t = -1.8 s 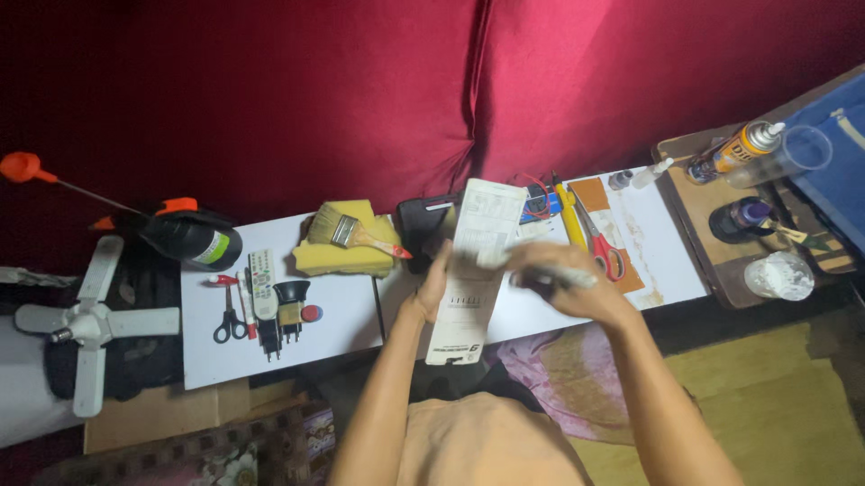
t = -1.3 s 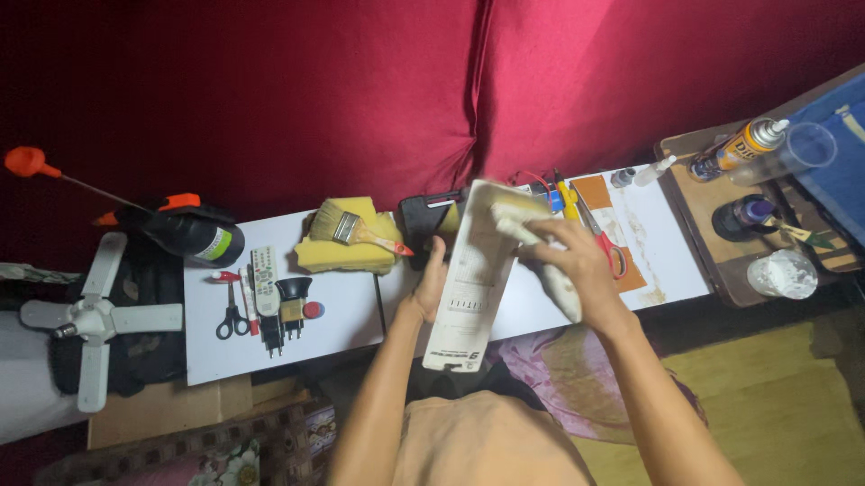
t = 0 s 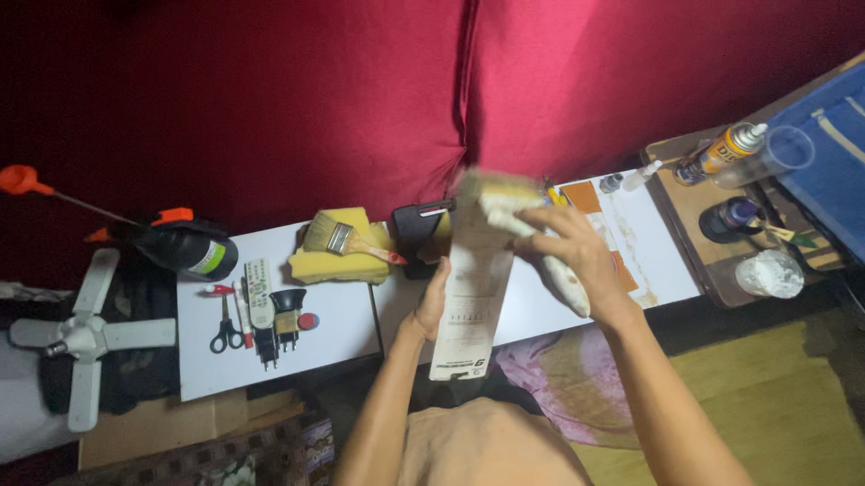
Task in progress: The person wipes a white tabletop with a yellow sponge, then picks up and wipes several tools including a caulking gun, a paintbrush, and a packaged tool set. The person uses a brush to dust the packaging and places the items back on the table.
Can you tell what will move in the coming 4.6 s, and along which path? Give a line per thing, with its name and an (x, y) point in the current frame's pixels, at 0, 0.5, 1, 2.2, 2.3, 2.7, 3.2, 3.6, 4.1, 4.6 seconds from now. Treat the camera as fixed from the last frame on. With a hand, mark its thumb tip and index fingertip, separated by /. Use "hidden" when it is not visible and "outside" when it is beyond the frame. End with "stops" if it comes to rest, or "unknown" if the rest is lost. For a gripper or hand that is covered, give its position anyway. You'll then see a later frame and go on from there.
packaged hex key set: (477, 281) (450, 255) (429, 261) (484, 307) (484, 307) (482, 310) (490, 314) (487, 318) (483, 309) (476, 303)
wide white-handled paintbrush: (530, 238) (522, 338) (583, 294) (589, 252) (586, 261) (572, 287) (584, 275) (605, 254) (592, 268) (575, 284)
left hand: (446, 255)/(496, 270) (438, 248)/(457, 243) (421, 259)/(440, 245) (467, 287)/(507, 285) (467, 289)/(504, 282) (465, 284)/(512, 275) (481, 293)/(518, 289) (482, 305)/(525, 294) (467, 299)/(509, 284) (446, 283)/(500, 296)
right hand: (533, 261)/(522, 247) (519, 353)/(512, 345) (568, 298)/(567, 296) (577, 263)/(580, 258) (569, 279)/(570, 277) (551, 300)/(556, 291) (565, 286)/(566, 271) (597, 251)/(605, 244) (571, 283)/(575, 273) (556, 290)/(557, 286)

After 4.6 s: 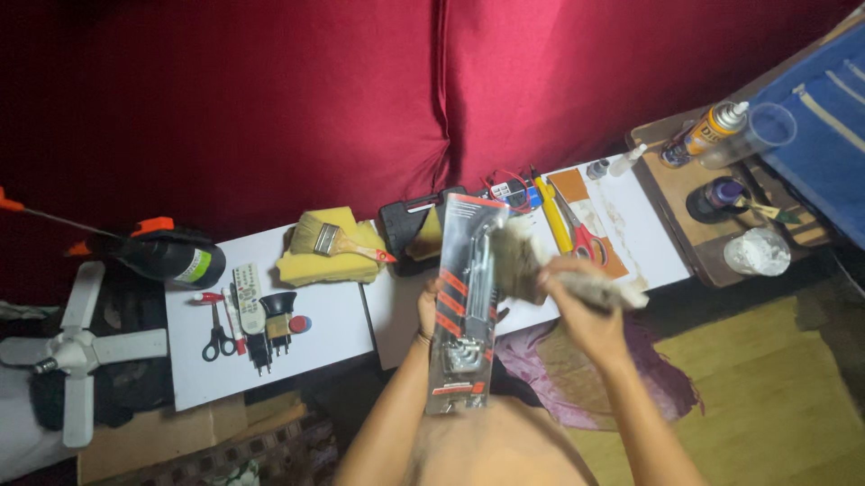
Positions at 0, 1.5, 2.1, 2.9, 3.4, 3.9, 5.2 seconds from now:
packaged hex key set: (466, 300) (328, 328) (457, 307) (620, 285) (647, 238) (630, 237) (627, 226)
wide white-handled paintbrush: (561, 274) (450, 310) (441, 303) stops
left hand: (435, 281)/(490, 291) (301, 324)/(333, 291) (466, 301)/(450, 284) (612, 293)/(608, 277) (619, 246)/(611, 241) (592, 272)/(577, 239) (547, 280)/(518, 268)
right hand: (543, 282)/(543, 277) (456, 304)/(461, 310) (494, 330)/(480, 328) (641, 310)/(626, 304) (659, 248)/(669, 245) (637, 250)/(654, 243) (629, 244)/(642, 234)

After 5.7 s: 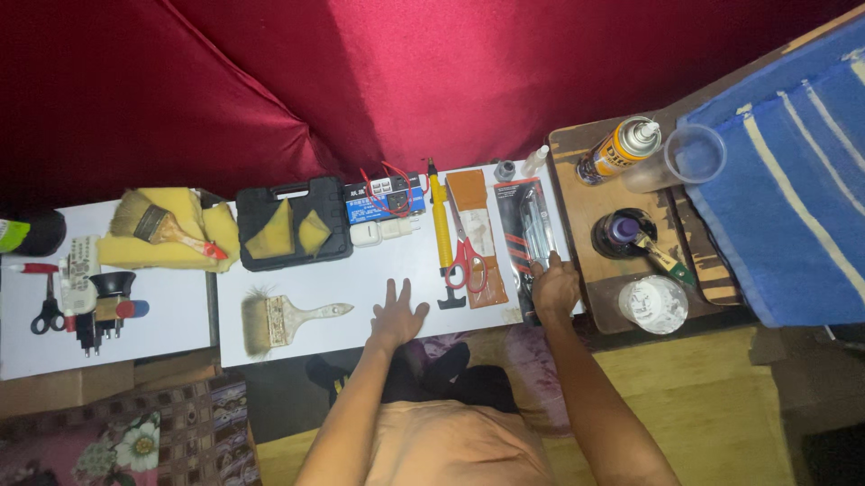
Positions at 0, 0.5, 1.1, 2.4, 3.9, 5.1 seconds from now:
red-handled scissors: (464, 251) (460, 248) (498, 253) (517, 249) stops
left hand: (427, 306)/(405, 279) (426, 311)/(404, 278) (423, 315)/(407, 281) (454, 274)/(432, 236) (467, 269)/(447, 246) (341, 322)/(338, 306)
right hand: (532, 265)/(553, 252) (450, 277)/(485, 245) (483, 284)/(517, 271) (468, 290)/(487, 255) (518, 276)/(545, 263) (412, 261)/(413, 234)

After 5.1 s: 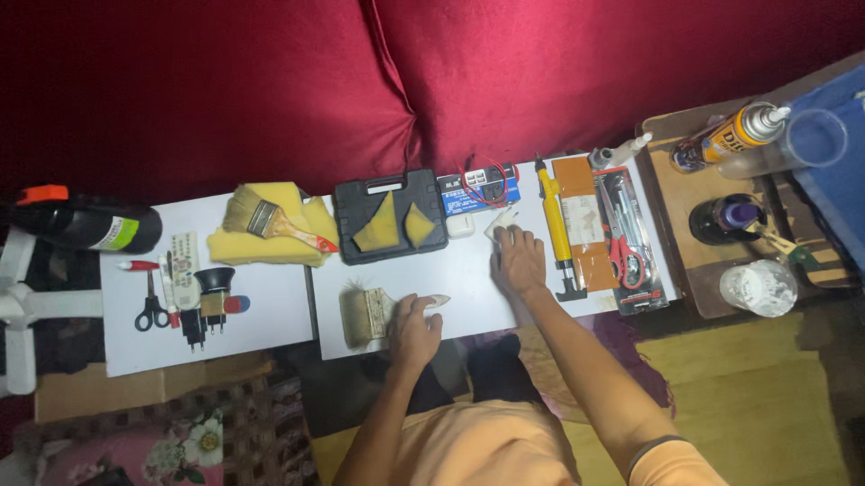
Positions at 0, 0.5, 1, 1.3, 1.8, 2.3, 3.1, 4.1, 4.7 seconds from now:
slim white plug adapter: (501, 224) (516, 232) (526, 198) (528, 193) (527, 202) stops
square white charger plug: (461, 225) (461, 225) (461, 225) (461, 225) (460, 226) (525, 231) (533, 190) stops
small rounded white case: hidden hidden hidden hidden hidden (457, 226) (457, 226) (473, 244) (540, 200)
left hand: (437, 317)/(431, 301) (447, 315)/(441, 293) (444, 318)/(440, 293) (444, 320)/(442, 294) (444, 319)/(445, 294) (442, 314)/(443, 294) (442, 313)/(442, 295) (446, 317)/(444, 298) (446, 314)/(442, 280)
right hand: (499, 256)/(501, 229) (515, 245)/(529, 225) (532, 215)/(526, 202) (524, 218)/(520, 203) (465, 240)/(465, 219) (511, 236)/(538, 228) (524, 206)/(540, 191) (480, 263)/(485, 240) (536, 217)/(554, 198)

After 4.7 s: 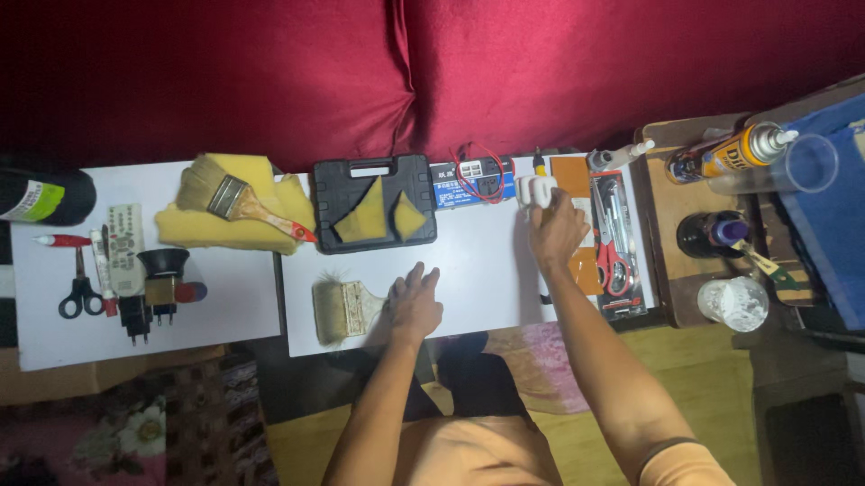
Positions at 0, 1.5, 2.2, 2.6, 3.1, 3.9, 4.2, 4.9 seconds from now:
wide white-handled paintbrush: (365, 308) (365, 308) (365, 308) (365, 308) (365, 308) (365, 308) (372, 307) (471, 350)
left hand: (436, 306)/(434, 270) (438, 306)/(437, 268) (437, 293)/(435, 269) (357, 243)/(325, 246) (359, 242)/(331, 239) (354, 269)/(332, 256) (340, 303)/(327, 291) (355, 332)/(337, 300)
right hand: (535, 210)/(555, 191) (486, 200)/(472, 171) (481, 198)/(480, 167) (425, 228)/(451, 216) (420, 218)/(446, 212) (413, 243)/(434, 229) (395, 316)/(393, 293) (472, 353)/(485, 347)

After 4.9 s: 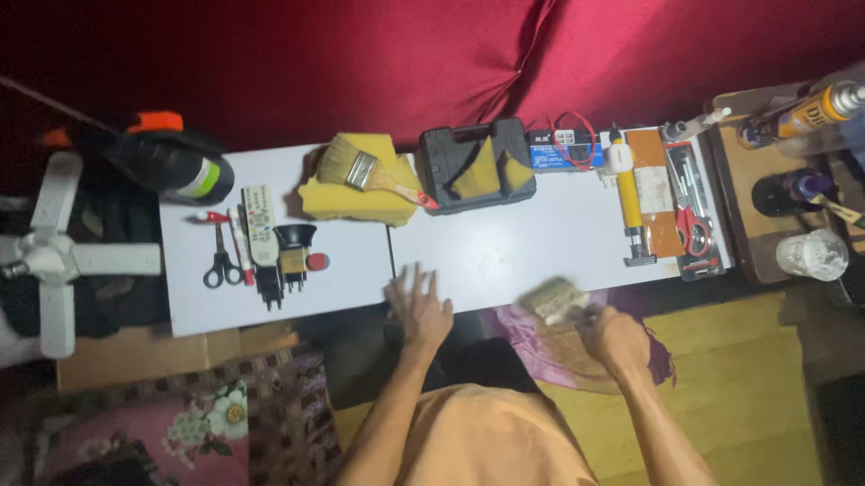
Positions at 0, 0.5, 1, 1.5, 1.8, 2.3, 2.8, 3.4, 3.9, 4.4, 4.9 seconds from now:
wide white-handled paintbrush: (573, 309) (581, 336) (622, 315) (511, 306) (402, 281) (390, 264) stops
large yellow sponge: (355, 185) (355, 185) (355, 185) (355, 185) (355, 185) (355, 185) (363, 191) (296, 211) (339, 229) (493, 305) (579, 233)
left hand: (448, 303)/(429, 273) (462, 306)/(446, 274) (454, 309)/(438, 272) (442, 299)/(428, 285) (365, 295)/(344, 282) (342, 266)/(323, 256) (349, 200)/(317, 193) (264, 232)/(250, 227) (309, 236)/(299, 223) (453, 273)/(449, 248) (497, 328)/(487, 287)
right hand: (572, 313)/(581, 309) (582, 342)/(588, 332) (622, 331)/(630, 320) (526, 328)/(530, 308) (427, 299)/(426, 280) (415, 280)/(415, 261) (426, 211)/(427, 192) (414, 227)/(420, 219) (419, 227)/(427, 207) (509, 311)/(511, 293) (583, 269)/(592, 236)

